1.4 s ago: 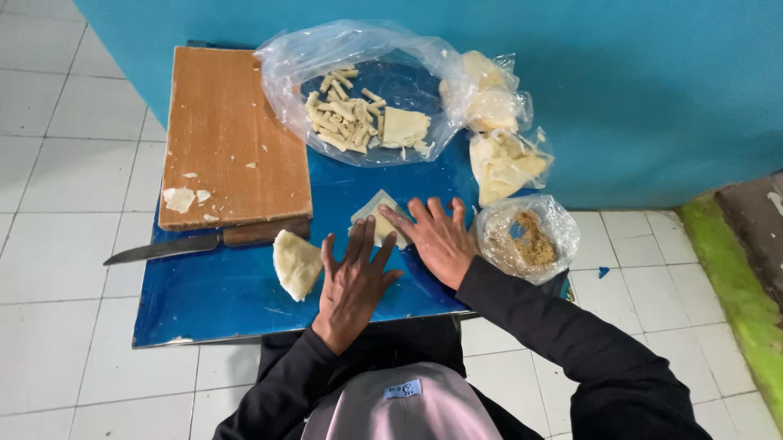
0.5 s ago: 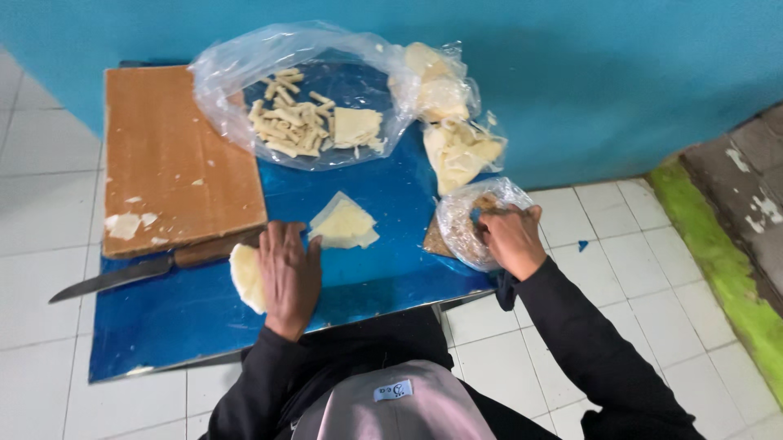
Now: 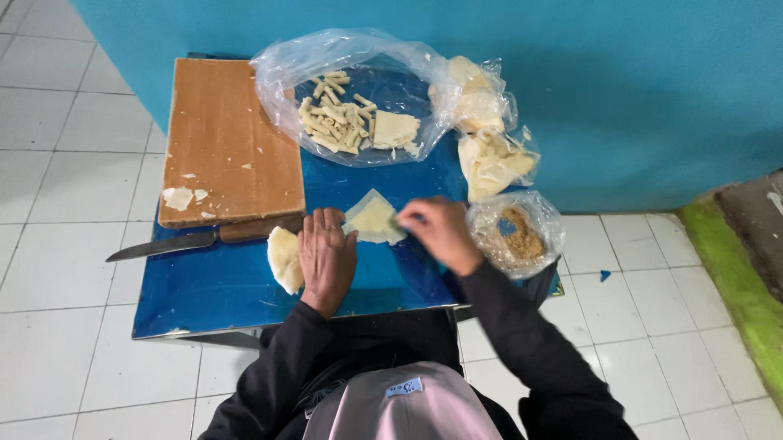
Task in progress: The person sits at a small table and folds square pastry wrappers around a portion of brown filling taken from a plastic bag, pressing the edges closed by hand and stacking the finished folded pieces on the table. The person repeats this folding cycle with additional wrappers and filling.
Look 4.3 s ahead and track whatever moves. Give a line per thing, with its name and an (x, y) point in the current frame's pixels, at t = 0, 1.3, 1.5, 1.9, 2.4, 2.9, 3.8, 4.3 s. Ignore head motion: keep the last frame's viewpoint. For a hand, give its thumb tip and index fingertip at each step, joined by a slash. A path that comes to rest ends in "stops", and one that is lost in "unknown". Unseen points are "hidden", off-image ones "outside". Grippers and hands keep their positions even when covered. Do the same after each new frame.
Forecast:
pastry wrapper: (376, 222) (391, 229) (390, 229) (385, 232) (384, 228) (385, 227) (386, 223) (389, 214)
left hand: (356, 235)/(343, 219) (368, 230)/(371, 212) (374, 227)/(378, 209) (383, 255)/(381, 225) (382, 224)/(381, 221) (389, 229)/(380, 225) (378, 218)/(378, 219) (378, 219)/(377, 216)
right hand: (402, 220)/(403, 219) (413, 236)/(423, 231) (404, 235)/(406, 228) (399, 240)/(397, 235) (396, 229)/(397, 221) (391, 227)/(393, 223) (392, 229)/(392, 218) (402, 226)/(395, 211)

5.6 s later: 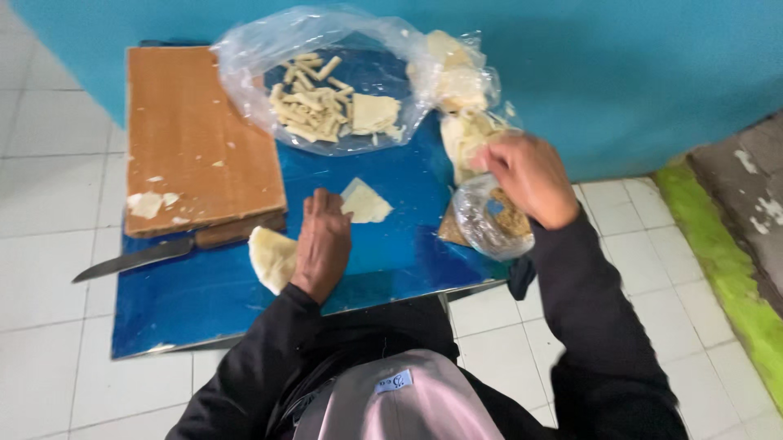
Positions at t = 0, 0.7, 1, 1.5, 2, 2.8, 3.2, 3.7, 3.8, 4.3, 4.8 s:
left hand: (349, 219)/(343, 207) (347, 208)/(344, 196) (350, 203)/(344, 188) (357, 214)/(355, 194) (353, 212)/(357, 199) (352, 208)/(360, 201) (352, 204)/(361, 198) (364, 217)/(364, 202) (364, 206)/(364, 200) (357, 195)/(357, 194) (360, 195)/(357, 193)
right hand: (482, 158)/(481, 161) (486, 196)/(488, 195) (361, 203)/(362, 200) (408, 226)/(379, 209) (390, 207)/(394, 203) (382, 213)/(374, 189) (374, 211)/(373, 196) (369, 198)/(369, 192) (369, 199)/(369, 194) (365, 211)/(366, 200) (364, 206)/(370, 200)

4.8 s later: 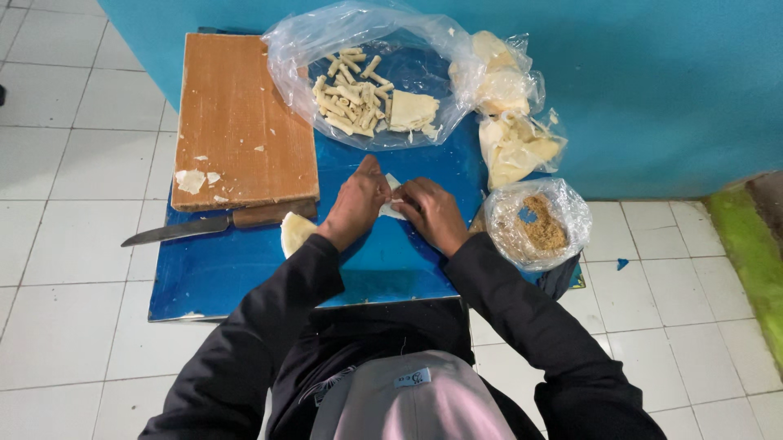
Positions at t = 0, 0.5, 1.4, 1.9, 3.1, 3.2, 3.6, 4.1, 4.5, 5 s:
pastry wrapper: (394, 199) (393, 192) (395, 180) hidden hidden hidden hidden hidden hidden hidden
pastry wrapper: (391, 211) (391, 211) (391, 211) (391, 211) (388, 235) stops
left hand: (392, 192)/(389, 189) (388, 194)/(384, 188) (369, 229)/(384, 201) (377, 198)/(367, 186) (359, 235)/(351, 215) (363, 233)/(354, 214) (383, 251)/(376, 220) (382, 257)/(383, 225) (382, 259)/(387, 225) (388, 262)/(387, 240)
right hand: (395, 202)/(402, 197) (395, 197)/(399, 190) (394, 179)/(380, 165) (429, 76)/(420, 62) (425, 222)/(428, 217) (395, 232)/(393, 230) (426, 256)/(396, 236) (417, 245)/(420, 233) (411, 241)/(405, 234) (403, 242)/(407, 238)

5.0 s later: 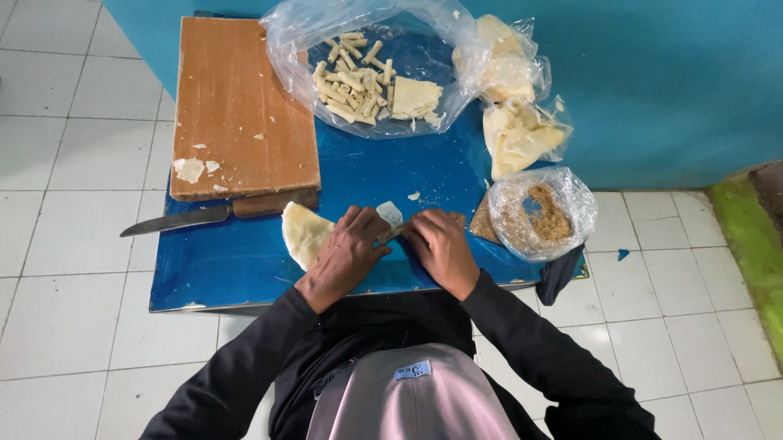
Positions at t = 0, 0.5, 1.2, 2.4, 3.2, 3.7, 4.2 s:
pastry wrapper: (390, 222) (391, 219) (390, 214) (387, 219) (379, 158) hidden hidden
stack of pastry wrappers: (303, 233) (303, 233) (303, 233) (303, 233) (313, 231) (340, 203) (355, 208)
left hand: (389, 253)/(388, 231) (383, 222)/(380, 225) (386, 231)/(382, 221) (382, 228)/(384, 217) (307, 230)/(289, 221) (347, 220)/(329, 206) (355, 209)/(350, 208)
right hand: (405, 233)/(409, 229) (395, 233)/(397, 227) (395, 230)/(396, 220) (409, 233)/(393, 217) (382, 159)/(381, 138) (344, 218)/(353, 208) (373, 209)/(371, 211)

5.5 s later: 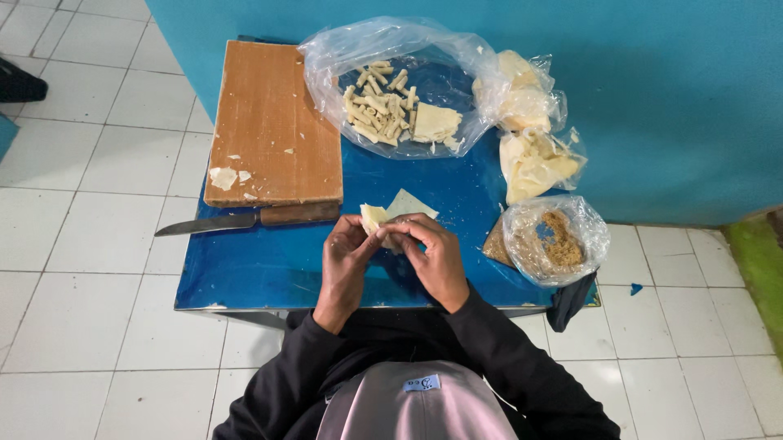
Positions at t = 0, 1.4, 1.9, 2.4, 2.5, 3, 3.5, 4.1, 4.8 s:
stack of pastry wrappers: (377, 224) (353, 227) (373, 221) (362, 230) (353, 228) (359, 227) (368, 224) (377, 226) (348, 227)
pastry wrapper: hidden hidden hidden (430, 201) (436, 193) (405, 226) (407, 220) stops
pastry wrapper: hidden hidden hidden hidden hidden hidden (380, 225) (392, 234) (404, 233)
left hand: (378, 229)/(374, 224) (335, 225)/(339, 230) (365, 227)/(373, 231) (336, 228)/(344, 231) (327, 227)/(335, 229) (337, 227)/(341, 229) (362, 230)/(360, 225) (368, 233)/(369, 237) (334, 228)/(330, 227)
right hand: (394, 237)/(389, 228) (409, 229)/(407, 222) (378, 241)/(383, 221) (449, 194)/(444, 192) (441, 199)/(438, 195) (407, 249)/(403, 234) (387, 231)/(386, 228) (407, 226)/(403, 228) (413, 254)/(409, 244)

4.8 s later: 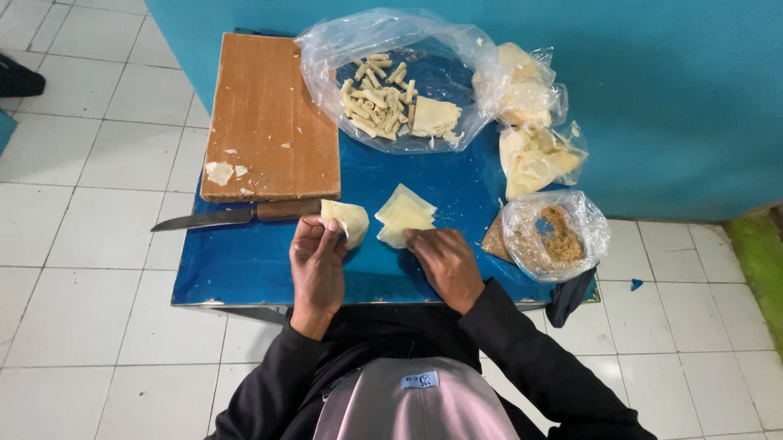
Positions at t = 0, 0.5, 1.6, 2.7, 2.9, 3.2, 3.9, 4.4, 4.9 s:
stack of pastry wrappers: (346, 222) (360, 219) (349, 230) (404, 254) (402, 252) (401, 259) (401, 251) (404, 250) (411, 251)
left hand: (332, 223)/(328, 222) (352, 219)/(346, 220) (345, 224)/(330, 225) (397, 267)/(382, 241) (395, 265)/(384, 238) (402, 280)/(397, 245) (410, 299)/(405, 256) (415, 297)/(410, 256) (422, 300)/(410, 253)
right hand: (412, 249)/(408, 239) (410, 255)/(407, 244) (421, 255)/(412, 242) (418, 249)/(423, 233) (414, 247)/(420, 225) (414, 245)/(415, 223) (565, 160)/(547, 144) (557, 160)/(530, 141) (452, 250)/(411, 240)

